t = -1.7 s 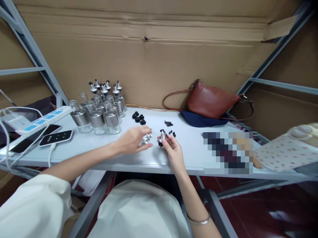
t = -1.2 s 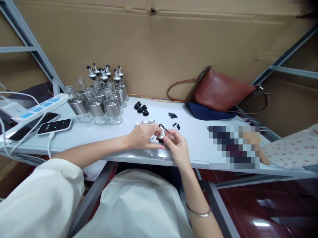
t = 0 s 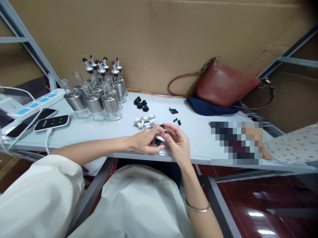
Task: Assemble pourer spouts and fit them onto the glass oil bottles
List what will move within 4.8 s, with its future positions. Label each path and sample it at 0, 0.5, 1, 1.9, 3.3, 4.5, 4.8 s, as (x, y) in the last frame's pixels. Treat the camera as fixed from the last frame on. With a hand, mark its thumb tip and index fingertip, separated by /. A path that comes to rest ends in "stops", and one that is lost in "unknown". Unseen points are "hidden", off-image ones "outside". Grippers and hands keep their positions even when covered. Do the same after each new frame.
black ribbed stopper: (158, 142) (156, 142) (157, 142) (155, 145) (155, 145) (154, 135) (156, 133)
black spout lever: (163, 127) hidden hidden (173, 118) (173, 111) hidden hidden
small black spout cap: hidden hidden hidden (161, 130) (163, 131) (159, 121) (166, 124)
left hand: (163, 148)/(160, 138) (162, 146)/(160, 139) (165, 144)/(159, 138) (163, 149)/(159, 140) (164, 149)/(165, 139) (163, 139)/(157, 131) (163, 138)/(160, 129)
right hand: (163, 132)/(163, 125) (164, 134)/(158, 121) (164, 132)/(157, 125) (179, 117)/(175, 116) (175, 115)/(174, 111) (166, 112)/(164, 116) (162, 122)/(161, 124)

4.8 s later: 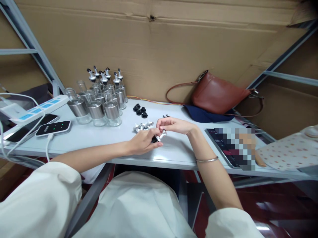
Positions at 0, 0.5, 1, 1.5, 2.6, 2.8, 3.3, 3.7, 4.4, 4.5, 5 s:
small black spout cap: (164, 131) (163, 132) (161, 126) (171, 118) (176, 125) (173, 127) (174, 128) (175, 131) stops
left hand: (161, 144)/(158, 136) (162, 144)/(159, 136) (163, 134)/(159, 136) (160, 130)/(156, 132) (160, 131)/(157, 134) (161, 132)/(157, 135) (162, 132)/(157, 136) (162, 132)/(157, 136) (162, 131)/(157, 135) (163, 130)/(158, 134) (162, 128)/(159, 127)
right hand: (160, 129)/(159, 131) (161, 130)/(168, 136) (159, 128)/(166, 135) (172, 118)/(171, 119) (178, 121)/(175, 125) (173, 120)/(171, 127) (176, 132)/(170, 130) (173, 130)/(174, 130) (171, 121)/(175, 125) (171, 119)/(175, 125) (171, 115)/(173, 122)

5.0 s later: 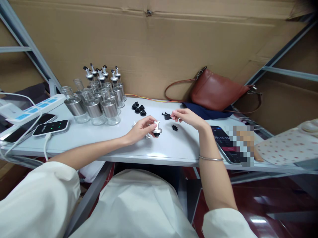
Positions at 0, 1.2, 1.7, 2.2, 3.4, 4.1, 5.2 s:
silver pourer spout: (157, 129) (161, 134) (161, 135) (161, 139) (163, 135) (159, 134) (158, 129)
black ribbed stopper: (156, 134) (156, 133) (156, 133) (157, 138) (158, 133) (154, 132) (135, 104)
left hand: (160, 125)/(157, 125) (156, 136)/(157, 130) (157, 134)/(152, 135) (160, 132)/(151, 140) (157, 130)/(153, 134) (153, 125)/(146, 133) (132, 112)/(136, 111)
right hand: (169, 112)/(172, 119) (163, 131)/(162, 142) (162, 136)/(159, 139) (161, 141)/(158, 140) (162, 138)/(159, 136) (161, 138)/(157, 136) (162, 132)/(159, 130)

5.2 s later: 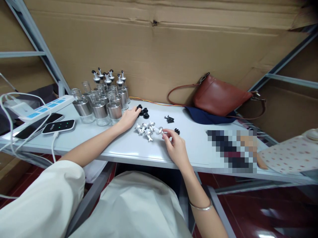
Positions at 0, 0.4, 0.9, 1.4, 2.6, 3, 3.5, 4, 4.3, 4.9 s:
left hand: (135, 114)/(140, 113) (151, 120)/(153, 120) (153, 133)/(155, 127) (153, 126)/(154, 120) (120, 79)/(122, 78) (116, 79)/(120, 79) (119, 77)/(123, 78) (156, 130)/(158, 130) (156, 132)/(159, 129) (157, 131)/(160, 128)
right hand: (164, 135)/(161, 133) (162, 138)/(160, 138) (158, 141)/(155, 140) (161, 138)/(158, 138) (164, 136)/(160, 138) (163, 137)/(160, 138) (163, 137)/(159, 138) (163, 138)/(160, 135) (164, 137)/(161, 134) (164, 137)/(164, 132)

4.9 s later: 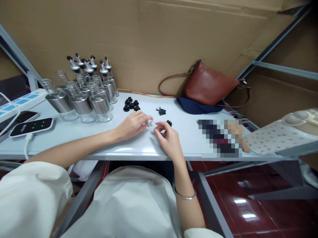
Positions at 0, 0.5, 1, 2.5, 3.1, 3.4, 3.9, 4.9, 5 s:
silver pourer spout: (150, 123) (154, 124) (161, 124) (153, 130) (156, 130) (156, 131) stops
small black spout cap: hidden hidden hidden (172, 129) (162, 127) (162, 127) stops
left hand: (148, 124)/(151, 121) (150, 127)/(144, 125) (152, 133)/(159, 121) (154, 139)/(156, 133) (154, 142)/(157, 136) (154, 142)/(157, 136) (154, 142)/(158, 137) (154, 143)/(161, 138) (154, 142)/(161, 137)
right hand: (156, 130)/(155, 125) (156, 130)/(157, 126) (168, 124)/(163, 122) (172, 130)/(170, 128) (164, 127)/(163, 124) (162, 129)/(164, 124) (163, 129)/(168, 121) (164, 127)/(157, 128) (163, 128)/(157, 129)

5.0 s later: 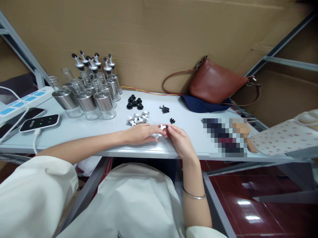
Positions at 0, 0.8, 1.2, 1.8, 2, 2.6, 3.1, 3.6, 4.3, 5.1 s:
silver pourer spout: (162, 128) (162, 133) (162, 130) (160, 131) (160, 133) (156, 136) (167, 134) (166, 133) (166, 134) (168, 128)
small black spout cap: (167, 127) (168, 132) (167, 130) (164, 128) (165, 128) (164, 132) (175, 129) (174, 129) (174, 129) hidden
black ribbed stopper: hidden hidden hidden (140, 107) (140, 107) (140, 107) (140, 107) (140, 107) (140, 106) (164, 127)
left hand: (158, 140)/(164, 135) (158, 143)/(165, 140) (158, 142)/(164, 135) (157, 144)/(163, 136) (157, 142)/(162, 135) (156, 141)/(157, 136) (151, 127)/(155, 123) (141, 101)/(140, 103) (141, 102)/(140, 105) (157, 122)/(155, 124)
right hand: (167, 126)/(160, 127) (168, 132)/(163, 132) (169, 125)/(164, 127) (164, 128)/(162, 130) (164, 129)/(162, 133) (157, 136)/(158, 134) (169, 127)/(168, 133) (169, 127)/(168, 131) (169, 128)/(168, 132) (172, 126)/(170, 129)

